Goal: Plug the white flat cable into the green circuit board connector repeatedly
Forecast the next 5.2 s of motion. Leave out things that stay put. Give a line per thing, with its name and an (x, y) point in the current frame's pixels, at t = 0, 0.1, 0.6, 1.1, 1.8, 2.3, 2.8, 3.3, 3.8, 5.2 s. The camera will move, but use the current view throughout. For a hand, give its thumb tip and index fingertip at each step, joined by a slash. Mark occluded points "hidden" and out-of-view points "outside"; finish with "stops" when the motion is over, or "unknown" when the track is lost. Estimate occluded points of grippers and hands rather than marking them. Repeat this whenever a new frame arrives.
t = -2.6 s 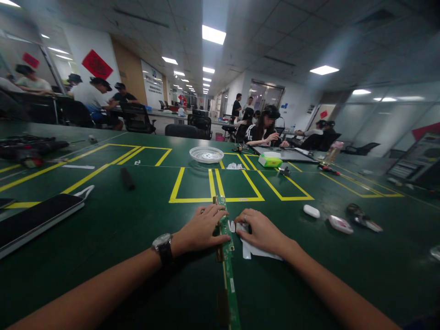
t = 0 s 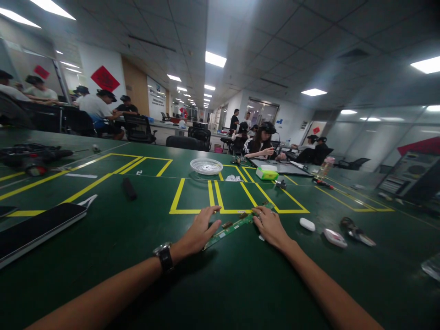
long green circuit board: (235, 225) (232, 228) (227, 270) (229, 270) (228, 270) (226, 272) (224, 266) (235, 228) (236, 227) (226, 275)
white flat ribbon cable: (262, 237) (261, 239) (259, 248) (257, 258) (252, 263) (254, 264) (252, 271) (260, 236) (260, 236) (272, 242)
left hand: (220, 220)/(222, 209) (221, 222)/(222, 210) (229, 257)/(232, 233) (230, 254)/(232, 227) (230, 255)/(233, 229) (229, 257)/(234, 221) (224, 229)/(219, 199) (221, 223)/(219, 203) (224, 227)/(222, 206) (229, 255)/(233, 227)
right hand: (254, 217)/(251, 211) (252, 220)/(247, 215) (252, 227)/(247, 220) (241, 242)/(238, 235) (237, 246)/(234, 240) (236, 249)/(228, 227) (231, 254)/(220, 243) (253, 217)/(250, 213) (252, 219)/(249, 212) (261, 223)/(259, 216)

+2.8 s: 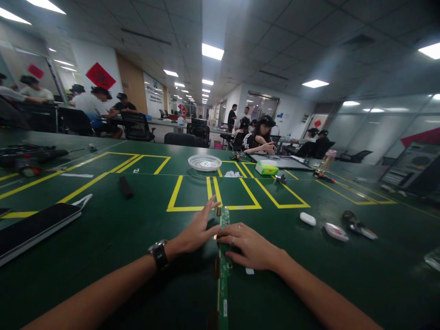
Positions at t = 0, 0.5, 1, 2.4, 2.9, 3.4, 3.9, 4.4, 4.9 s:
long green circuit board: (223, 263) (235, 224) (235, 224) (225, 272) (227, 271) (224, 273) (223, 272) (221, 271) (224, 246)
white flat ribbon cable: (250, 270) (260, 232) (260, 232) (272, 238) (255, 267) (252, 267) (251, 266) (252, 266) (250, 245)
left hand: (222, 226)/(217, 195) (220, 220)/(218, 200) (222, 224)/(220, 203) (227, 252)/(232, 223) (229, 257)/(233, 224) (229, 258)/(234, 222) (228, 261)/(232, 216) (227, 260)/(234, 219) (218, 217)/(219, 202)
right hand: (230, 251)/(219, 241) (253, 213)/(250, 209) (252, 215)/(249, 208) (261, 219)/(258, 212) (237, 248)/(231, 237) (234, 249)/(224, 234) (234, 249)/(223, 227) (233, 248)/(224, 234) (238, 228)/(232, 220)

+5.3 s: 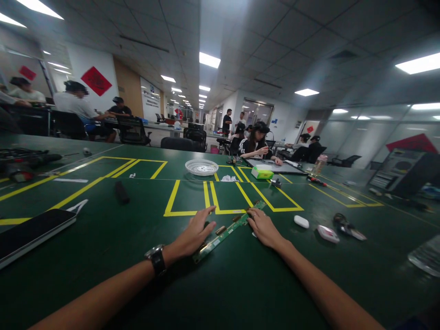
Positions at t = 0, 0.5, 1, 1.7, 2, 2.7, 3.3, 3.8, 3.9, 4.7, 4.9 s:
long green circuit board: (230, 229) (229, 228) (222, 264) (224, 272) (224, 273) (222, 274) (218, 274) (237, 223) (237, 222) (227, 257) (222, 270)
white flat ribbon cable: (254, 235) (257, 236) (268, 238) (256, 253) (248, 268) (248, 268) (245, 280) (261, 230) (261, 230) (271, 232) (271, 232)
left hand: (214, 222)/(216, 208) (216, 224)/(218, 209) (224, 252)/(228, 222) (225, 258)/(228, 227) (224, 258)/(228, 227) (223, 261)/(230, 220) (221, 237)/(224, 210) (216, 225)/(218, 208) (216, 226)/(219, 208) (214, 230)/(221, 217) (215, 238)/(223, 230)
right hand: (249, 219)/(246, 212) (249, 218)/(245, 211) (230, 257)/(220, 247) (242, 239)/(240, 234) (231, 251)/(232, 243) (230, 253)/(227, 246) (226, 260)/(215, 251) (256, 214)/(256, 211) (255, 215)/(255, 210) (239, 240)/(228, 233) (230, 257)/(218, 258)

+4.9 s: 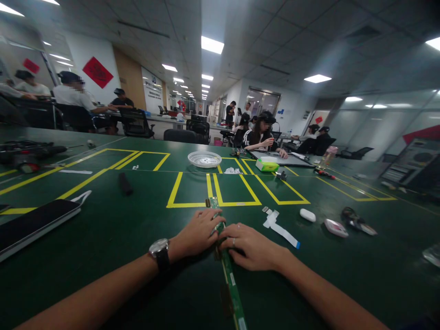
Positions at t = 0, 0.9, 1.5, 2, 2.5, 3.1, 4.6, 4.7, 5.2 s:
long green circuit board: (226, 261) (227, 257) (223, 258) (223, 258) (222, 259) (222, 260) (240, 214) (238, 215) (226, 259)
white flat ribbon cable: (278, 227) (248, 254) (243, 249) (244, 251) (244, 250) (246, 249) (265, 221) (266, 223) (278, 225)
left hand: (219, 230)/(227, 222) (223, 233)/(230, 217) (225, 238)/(234, 218) (226, 238)/(233, 216) (226, 241)/(236, 216) (226, 238)/(231, 206) (221, 222)/(226, 207) (221, 221)/(225, 206) (228, 247)/(233, 217)
right hand: (234, 249)/(222, 250) (234, 233)/(236, 228) (232, 231)/(231, 226) (232, 231)/(232, 226) (232, 233)/(230, 227) (231, 230)/(227, 224) (259, 207)/(257, 201) (260, 206)/(256, 201) (236, 240)/(225, 237)

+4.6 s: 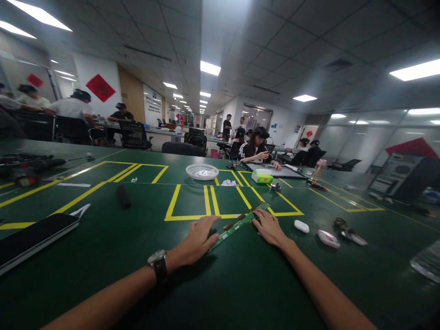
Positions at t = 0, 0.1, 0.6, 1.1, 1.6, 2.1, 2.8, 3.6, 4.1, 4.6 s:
long green circuit board: (236, 226) (234, 227) (222, 272) (223, 273) (223, 272) (220, 274) (220, 273) (229, 234) (224, 257) (222, 277)
white flat ribbon cable: (260, 233) (261, 235) (271, 236) (266, 244) (246, 265) (244, 263) (243, 265) (257, 240) (263, 228) (265, 243)
left hand: (217, 234)/(222, 219) (218, 233)/(222, 219) (225, 261)/(229, 229) (225, 257)/(227, 232) (225, 258)/(226, 232) (225, 261)/(227, 234) (221, 238)/(224, 217) (217, 228)/(218, 213) (219, 238)/(221, 220) (223, 258)/(226, 233)
right hand: (254, 219)/(252, 212) (255, 218)/(252, 213) (232, 252)/(222, 250) (257, 226)/(257, 225) (232, 245)/(234, 239) (232, 246)/(230, 241) (229, 247)/(221, 242) (252, 221)/(247, 217) (237, 240)/(228, 232) (254, 226)/(256, 222)

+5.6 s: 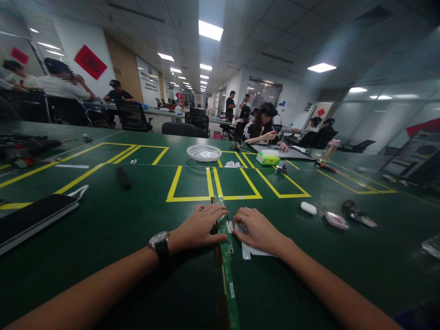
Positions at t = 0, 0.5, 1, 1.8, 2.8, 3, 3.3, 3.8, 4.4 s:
long green circuit board: (226, 257) (224, 256) (224, 233) (233, 220) (227, 257) (228, 257) (228, 256) (224, 260) (228, 233)
white flat ribbon cable: (251, 250) (250, 248) (257, 232) (269, 225) (270, 230) (258, 244) (252, 251) (250, 249) (255, 227)
left hand: (227, 238)/(230, 213) (227, 241)/(232, 202) (219, 209)/(220, 190) (222, 213)/(225, 198) (228, 240)/(232, 212) (229, 240)/(233, 211) (229, 240)/(232, 211) (228, 242)/(234, 209) (219, 208)/(219, 192)
right hand: (235, 232)/(233, 225) (234, 233)/(232, 226) (244, 212)/(238, 207) (259, 199)/(253, 195) (258, 212)/(257, 210) (243, 224)/(243, 219) (234, 231)/(235, 225) (235, 232)/(232, 226) (246, 210)/(240, 206)

